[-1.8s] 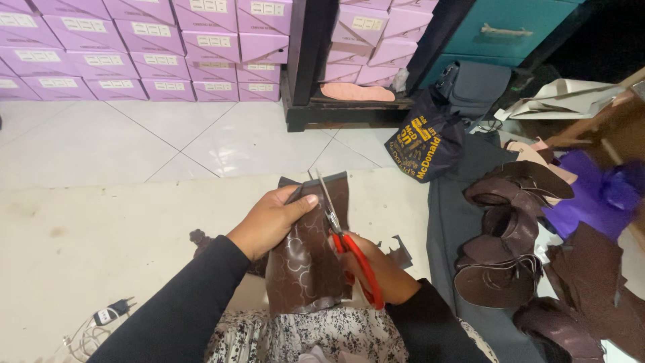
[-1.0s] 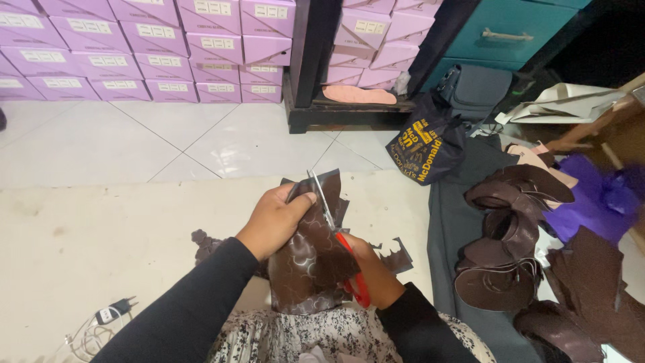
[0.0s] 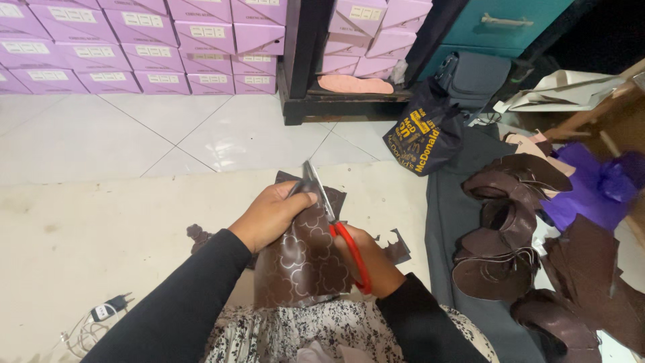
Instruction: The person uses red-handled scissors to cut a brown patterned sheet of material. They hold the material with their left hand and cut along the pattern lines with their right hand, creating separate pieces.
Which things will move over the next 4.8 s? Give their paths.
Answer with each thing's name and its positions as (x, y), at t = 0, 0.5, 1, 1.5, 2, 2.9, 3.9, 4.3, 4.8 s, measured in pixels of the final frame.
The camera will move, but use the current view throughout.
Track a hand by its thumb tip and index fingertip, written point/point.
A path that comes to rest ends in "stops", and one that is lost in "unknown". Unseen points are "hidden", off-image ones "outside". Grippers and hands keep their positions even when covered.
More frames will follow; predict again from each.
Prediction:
red-handled scissors: (335, 224) (337, 224) (337, 221) (339, 212) (353, 205) (392, 195) (401, 205) (379, 222) (331, 235)
brown flower-patterned sheet: (301, 250) (297, 248) (305, 248) (308, 250) (314, 226) (325, 201) (329, 186) (318, 198) (250, 162)
left hand: (313, 197)/(319, 205) (311, 191)/(320, 199) (310, 194)/(326, 189) (318, 202)/(327, 211) (297, 189)/(283, 192) (181, 308)/(169, 309) (317, 214)/(326, 215) (322, 237)/(327, 247) (275, 194)/(294, 193)
right hand: (333, 237)/(331, 248) (333, 239)/(336, 252) (336, 240)/(331, 253) (332, 223)/(324, 231) (335, 224)/(334, 218) (360, 204)/(356, 182) (369, 210)/(367, 188) (354, 218)/(361, 207) (318, 248)/(308, 250)

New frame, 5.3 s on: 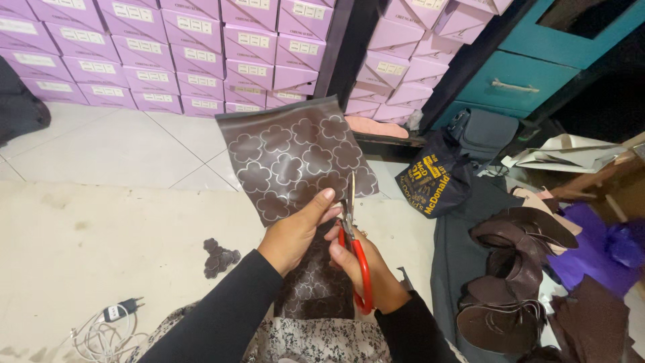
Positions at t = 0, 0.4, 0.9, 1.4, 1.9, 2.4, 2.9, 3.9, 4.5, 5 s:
red-handled scissors: (350, 231) (347, 230) (346, 227) (337, 224) (337, 224) (338, 223) (336, 223) (334, 225) stops
brown flower-patterned sheet: (294, 159) (296, 156) (286, 154) (275, 152) (274, 151) (277, 151) (275, 156) stops
left hand: (325, 194)/(335, 197) (319, 194)/(331, 197) (313, 189)/(329, 197) (304, 185)/(318, 192) (303, 185)/(318, 193) (306, 185)/(323, 194) (304, 185)/(318, 190) (302, 189)/(317, 194) stops
right hand: (335, 248)/(330, 240) (334, 247)/(328, 238) (335, 244)/(325, 237) (324, 239)/(318, 238) (329, 233)/(320, 243) (334, 233)/(321, 243) (329, 233)/(320, 246) (330, 237)/(316, 250) (325, 237)/(314, 247) (323, 232)/(314, 248)

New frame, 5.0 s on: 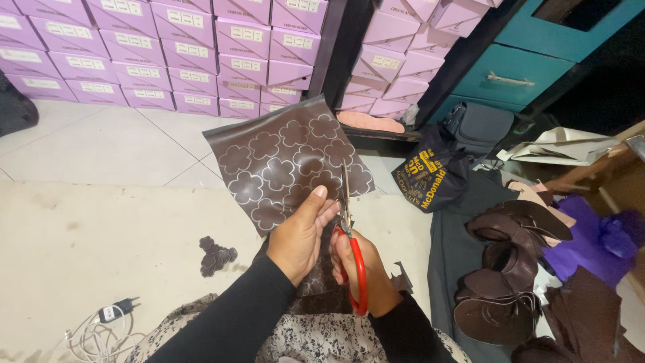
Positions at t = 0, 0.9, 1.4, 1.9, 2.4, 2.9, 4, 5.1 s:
brown flower-patterned sheet: (287, 161) (287, 158) (293, 157) (299, 157) (297, 156) (298, 156) (305, 156) (310, 163)

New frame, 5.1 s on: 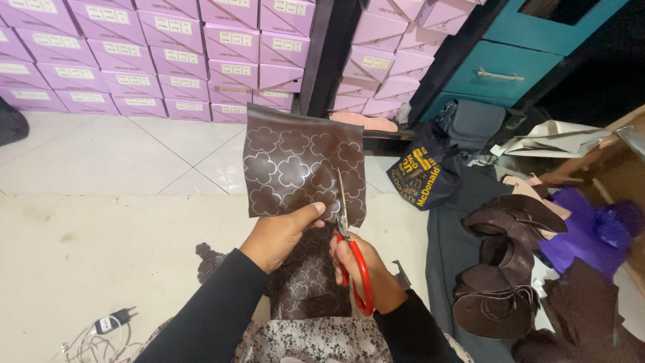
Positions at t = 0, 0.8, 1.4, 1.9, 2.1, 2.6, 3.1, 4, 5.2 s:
red-handled scissors: (346, 233) (344, 232) (349, 232) (363, 231) (375, 229) (365, 232) (361, 234) (346, 238) (341, 239)
brown flower-patterned sheet: (304, 167) (302, 167) (308, 169) (315, 166) (323, 163) (314, 175) (312, 175) (306, 189) (297, 180)
left hand: (319, 206)/(323, 207) (318, 206)/(327, 209) (325, 210)/(332, 218) (317, 211)/(323, 200) (224, 197)/(290, 152) (291, 192)/(295, 174) (306, 194)/(305, 180) (317, 201)/(318, 185) (302, 187)/(306, 179)
right hand: (341, 240)/(332, 256) (341, 239)/(334, 258) (344, 237)/(337, 258) (356, 235)/(348, 250) (362, 235)/(364, 242) (353, 243)/(360, 250) (347, 242)/(355, 253) (341, 243)/(331, 257) (331, 242)/(333, 266)

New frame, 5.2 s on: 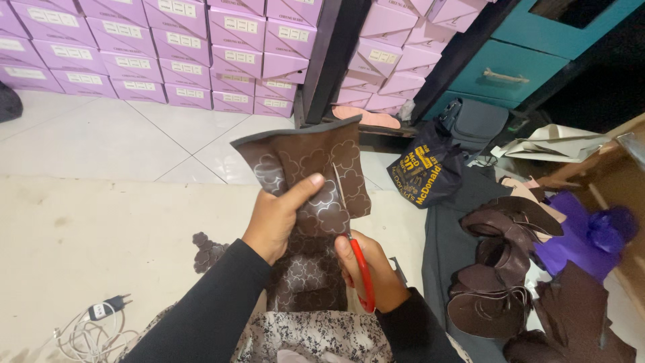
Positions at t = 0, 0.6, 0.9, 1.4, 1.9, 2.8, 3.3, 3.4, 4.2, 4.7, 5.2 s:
red-handled scissors: (351, 236) (346, 235) (345, 238) (342, 236) (344, 233) (345, 233) (334, 236) (336, 238) (345, 232) stops
brown flower-patterned sheet: (310, 176) (309, 181) (309, 181) (306, 179) (309, 182) (309, 183) (305, 186) (305, 189) (315, 194) stops
left hand: (316, 183)/(319, 175) (318, 182)/(317, 181) (316, 182)/(316, 176) (311, 180)/(310, 168) (317, 184)/(318, 181) (316, 184)/(315, 177) (306, 177)/(305, 177) (305, 179)/(302, 181) (319, 195)/(322, 196) (320, 196)/(321, 182) (318, 195)/(320, 188)
right hand: (341, 238)/(341, 262) (331, 249)/(336, 259) (330, 252)/(332, 259) (330, 251)/(330, 263) (329, 250)/(338, 262) (331, 250)/(346, 267) (325, 251)/(324, 266) (332, 247)/(318, 268) (336, 241)/(326, 249) (334, 241)/(326, 253) (335, 241)/(332, 256)

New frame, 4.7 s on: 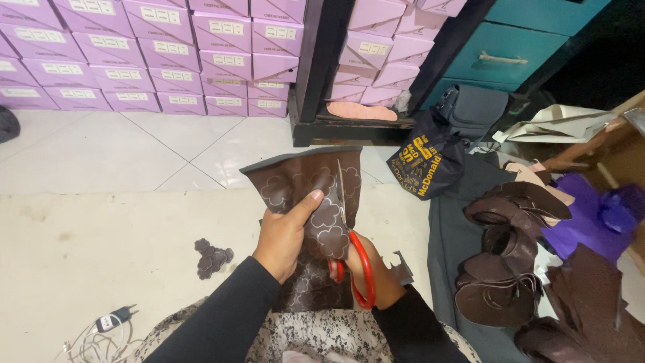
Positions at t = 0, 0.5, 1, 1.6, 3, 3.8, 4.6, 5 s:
brown flower-patterned sheet: (312, 196) (309, 195) (310, 198) (310, 199) (313, 202) (313, 206) stops
left hand: (318, 195)/(318, 180) (316, 194)/(317, 186) (314, 198)/(321, 196) (316, 200)/(322, 196) (317, 201)/(321, 199) (321, 203)/(325, 202) (323, 210)/(326, 210) (323, 213)/(323, 212)
right hand: (336, 238)/(329, 251) (337, 238)/(335, 254) (337, 240)/(330, 249) (335, 242)/(332, 252) (343, 238)/(333, 251) (347, 236)/(332, 246) (344, 235)/(332, 247) (339, 234)/(342, 254)

